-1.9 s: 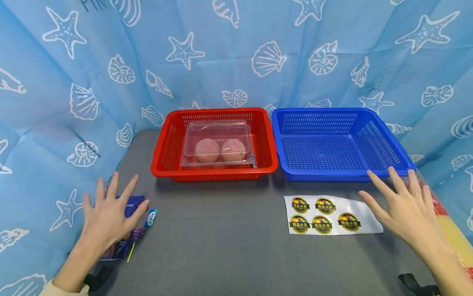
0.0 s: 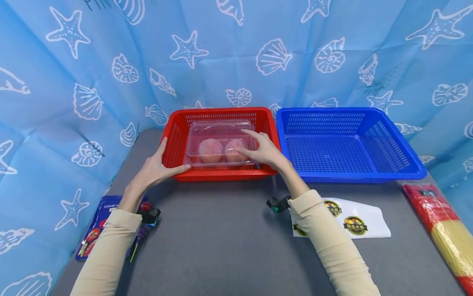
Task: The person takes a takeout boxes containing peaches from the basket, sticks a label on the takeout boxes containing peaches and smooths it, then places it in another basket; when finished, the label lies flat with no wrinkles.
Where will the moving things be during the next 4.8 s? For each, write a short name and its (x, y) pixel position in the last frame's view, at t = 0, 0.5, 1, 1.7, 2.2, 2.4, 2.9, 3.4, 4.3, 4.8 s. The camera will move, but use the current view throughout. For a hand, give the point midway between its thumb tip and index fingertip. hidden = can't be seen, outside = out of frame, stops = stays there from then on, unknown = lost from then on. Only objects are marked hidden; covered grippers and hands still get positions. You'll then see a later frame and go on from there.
clear plastic takeout box of peaches: (221, 145) (221, 145) (218, 143) (216, 140) (220, 134) (226, 140) (240, 181) (246, 228) (239, 215) (238, 216)
right hand: (244, 140) (246, 140) (243, 141) (245, 137) (256, 134) (266, 142) (291, 178) (297, 218) (284, 212) (275, 219)

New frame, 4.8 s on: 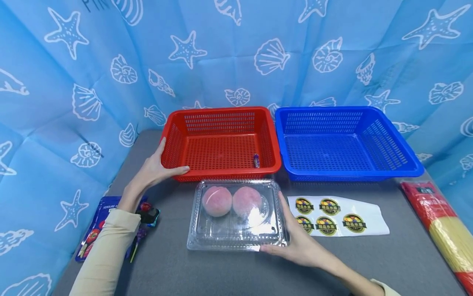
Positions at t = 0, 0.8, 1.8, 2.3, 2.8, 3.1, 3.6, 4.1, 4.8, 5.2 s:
round black and yellow label sticker: (330, 206) (330, 206) (330, 206) (330, 206) (330, 206) (330, 206) (328, 207) (327, 207) (324, 205) (318, 202)
left hand: (180, 150) (178, 151) (277, 223) (326, 246) (335, 247) (329, 242) (330, 244) (330, 245) (330, 245) (336, 255)
right hand: (274, 217) (291, 211) (334, 203) (336, 206) (334, 209) (335, 208) (336, 206) (335, 207) (334, 202) (327, 200)

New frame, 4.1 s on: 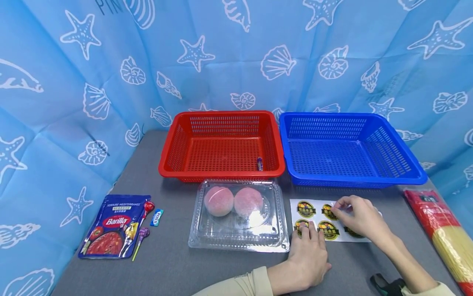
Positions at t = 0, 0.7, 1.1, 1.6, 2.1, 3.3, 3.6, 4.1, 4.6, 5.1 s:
round black and yellow label sticker: (330, 211) (328, 208) (322, 205) (314, 207) (305, 211) (239, 209) stops
left hand: (332, 250) (332, 250) (339, 260) (328, 286) (246, 222) (230, 212) (231, 212) (234, 218) (234, 222) (233, 223)
right hand: (338, 211) (337, 207) (330, 204) (322, 206) (314, 210) (247, 202) (244, 200) (243, 199) (233, 208) (236, 208)

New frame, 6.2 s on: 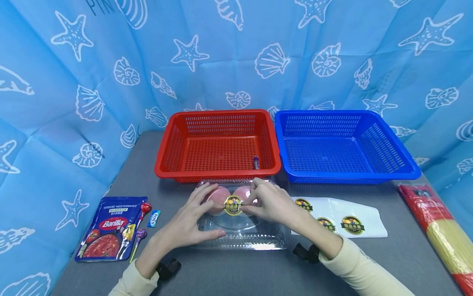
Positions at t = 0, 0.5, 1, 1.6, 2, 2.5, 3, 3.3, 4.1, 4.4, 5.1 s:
clear plastic takeout box of peaches: (237, 215) (237, 215) (238, 214) (238, 214) (238, 213) (240, 218) (255, 229) (261, 195) (293, 149) (307, 143) (327, 145)
round black and yellow label sticker: (234, 206) (234, 206) (234, 206) (234, 206) (233, 204) (236, 207) (248, 213) (253, 184) (290, 138) (304, 131) (333, 138)
left hand: (229, 222) (229, 221) (225, 215) (217, 220) (214, 223) (213, 227) (219, 236) (226, 209) (272, 156) (289, 149) (324, 149)
right hand: (247, 212) (250, 210) (256, 208) (341, 164) (401, 155) (410, 160) stops

